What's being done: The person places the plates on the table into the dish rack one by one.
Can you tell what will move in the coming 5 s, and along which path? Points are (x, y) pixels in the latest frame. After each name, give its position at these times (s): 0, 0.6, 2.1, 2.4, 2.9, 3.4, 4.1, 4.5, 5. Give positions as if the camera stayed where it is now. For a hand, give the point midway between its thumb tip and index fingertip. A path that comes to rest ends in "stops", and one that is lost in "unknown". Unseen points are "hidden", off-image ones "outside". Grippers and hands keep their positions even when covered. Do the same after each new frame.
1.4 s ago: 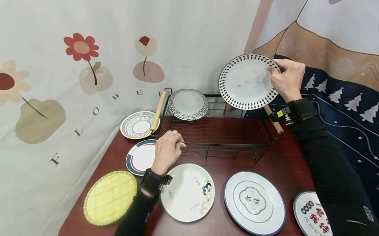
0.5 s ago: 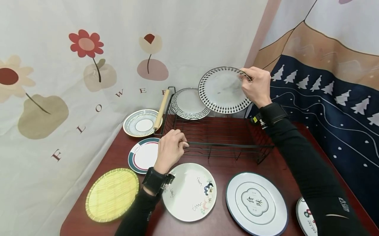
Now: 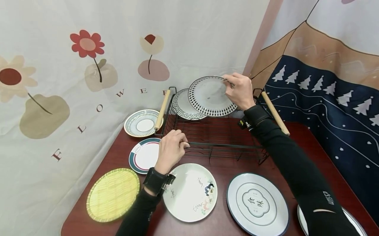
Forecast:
white plate with black dashed rim: (213, 96) (203, 101) (192, 107) stops
right hand: (225, 78) (212, 84) (196, 94) (195, 94) (194, 92) (192, 91) (193, 91) (195, 90) (205, 88)

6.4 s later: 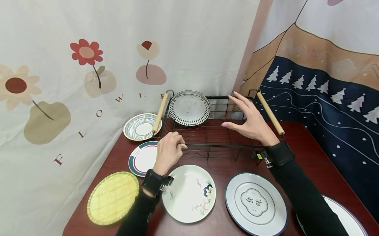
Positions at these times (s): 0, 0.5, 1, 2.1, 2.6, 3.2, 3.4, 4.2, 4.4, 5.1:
left hand: (183, 145) (185, 146) (184, 146) (185, 146) (186, 147) (186, 133) (180, 126) (147, 111) (139, 112) (126, 123)

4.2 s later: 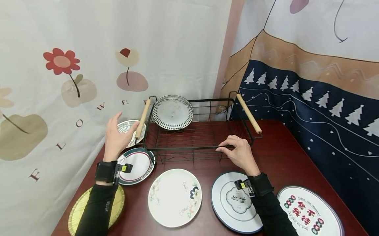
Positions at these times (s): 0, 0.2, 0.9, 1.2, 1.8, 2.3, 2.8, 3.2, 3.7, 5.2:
cream-rimmed plate with blue radial stripes: (130, 134) (130, 134) (130, 134) (130, 134) (130, 134) (130, 134) (127, 134) (127, 134) (125, 134) (113, 116)
left hand: (129, 117) (121, 119) (108, 131) (105, 137) (107, 146) (111, 147) (111, 148) (110, 149) (110, 149) (102, 135)

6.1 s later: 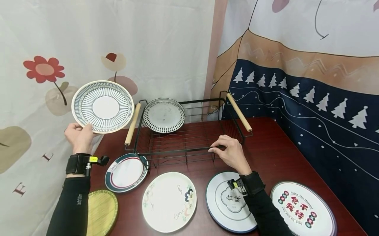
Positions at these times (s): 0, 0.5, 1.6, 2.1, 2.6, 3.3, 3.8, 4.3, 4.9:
cream-rimmed plate with blue radial stripes: (103, 107) (113, 103) (130, 95) (141, 93) (150, 95) (159, 103) (163, 106) (165, 109) (167, 114)
left hand: (85, 127) (92, 120) (101, 102) (113, 92) (124, 90) (140, 93) (148, 95) (155, 99) (161, 102)

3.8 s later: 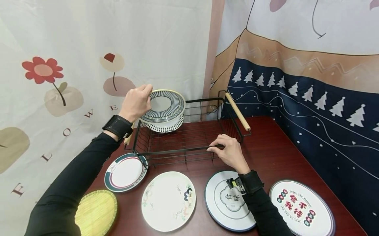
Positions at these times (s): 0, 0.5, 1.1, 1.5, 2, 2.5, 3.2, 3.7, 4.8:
cream-rimmed plate with blue radial stripes: (161, 106) (164, 109) (166, 114) (165, 116) (165, 118) stops
left hand: (146, 95) (153, 99) (159, 102) (161, 103) (162, 105) (163, 107) (161, 106) stops

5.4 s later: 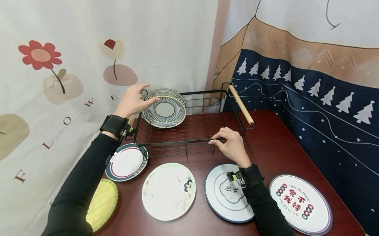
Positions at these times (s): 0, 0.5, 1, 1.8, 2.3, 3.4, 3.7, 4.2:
left hand: (154, 91) (152, 96) (156, 107) (157, 136) (157, 150) (155, 174) (155, 177) (154, 181)

